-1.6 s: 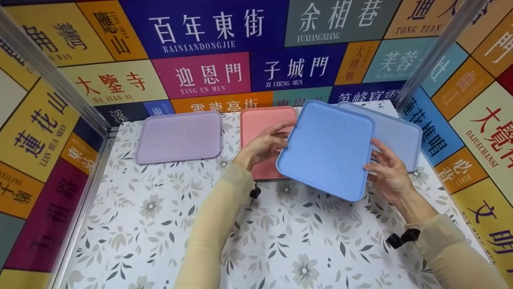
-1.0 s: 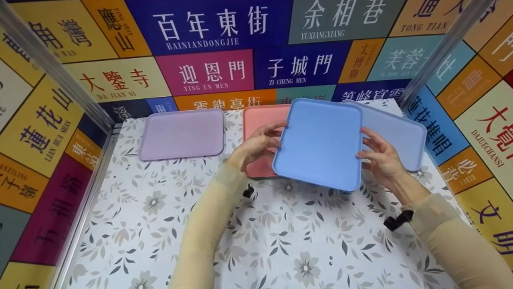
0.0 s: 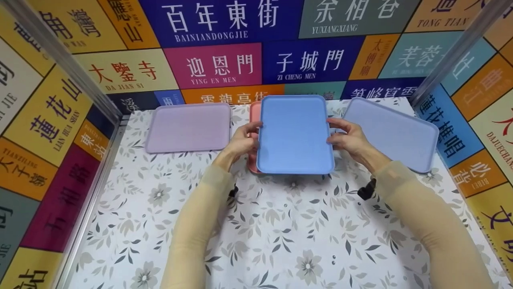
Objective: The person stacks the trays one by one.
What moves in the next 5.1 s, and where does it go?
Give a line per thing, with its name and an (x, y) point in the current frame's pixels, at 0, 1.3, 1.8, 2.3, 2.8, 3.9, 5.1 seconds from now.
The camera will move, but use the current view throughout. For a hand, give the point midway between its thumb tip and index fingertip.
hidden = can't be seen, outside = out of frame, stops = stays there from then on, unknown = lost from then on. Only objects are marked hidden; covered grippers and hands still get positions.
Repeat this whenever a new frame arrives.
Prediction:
bright blue tray: (294, 134) (281, 136) stops
left hand: (265, 130) (259, 135) (258, 135) (252, 133) (228, 127) (159, 130) (154, 128)
right hand: (332, 127) (315, 129) (314, 130) (309, 122) (279, 121) (229, 124) (232, 129)

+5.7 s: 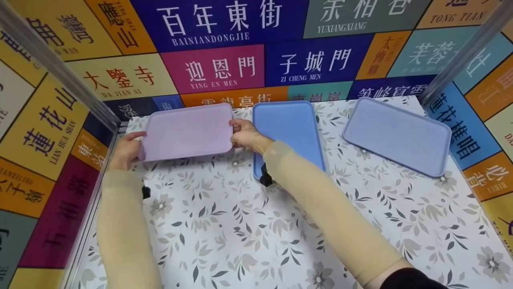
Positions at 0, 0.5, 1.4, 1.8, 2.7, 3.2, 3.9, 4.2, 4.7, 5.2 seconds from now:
lilac tray: (188, 132) (189, 129) (196, 136) (199, 134) (212, 131) (216, 131) (218, 133) (214, 136) (207, 154) (217, 153)
left hand: (150, 137) (148, 131) (156, 141) (161, 145) (179, 146) (183, 146) (180, 144) (166, 137) (180, 138) (191, 139)
right hand: (236, 129) (239, 126) (250, 124) (254, 117) (245, 136) (241, 141) (245, 143) (246, 142) (250, 148) (258, 144)

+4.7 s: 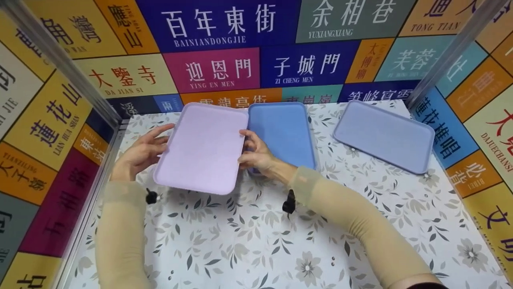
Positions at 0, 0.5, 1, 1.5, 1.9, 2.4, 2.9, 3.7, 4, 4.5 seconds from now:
lilac tray: (204, 148) (213, 147) (232, 140) (257, 135) (274, 131) (280, 133) (281, 137) stops
left hand: (178, 132) (188, 134) (206, 129) (231, 125) (247, 125) (254, 129) (254, 132) (260, 128) (276, 127) (298, 127)
right hand: (244, 143) (252, 140) (271, 134) (294, 129) (308, 124) (313, 128) (313, 133) (320, 136) (329, 134) (352, 134)

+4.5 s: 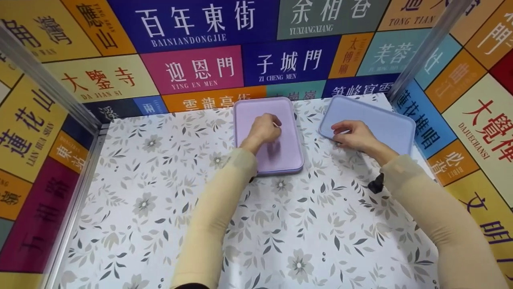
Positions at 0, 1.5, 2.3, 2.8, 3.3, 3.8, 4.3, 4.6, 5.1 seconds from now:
pale periwinkle tray: (369, 128) (369, 129) (366, 128) (364, 125) (358, 119) (333, 117) (324, 117) (320, 121) (315, 131)
left hand: (284, 125) (331, 124) (327, 122) (325, 118) (313, 115) (297, 115) (308, 125) (303, 126) (287, 126)
right hand: (336, 129) (411, 146) (406, 145) (408, 144) (408, 137) (379, 136) (367, 137) (367, 140) (374, 128)

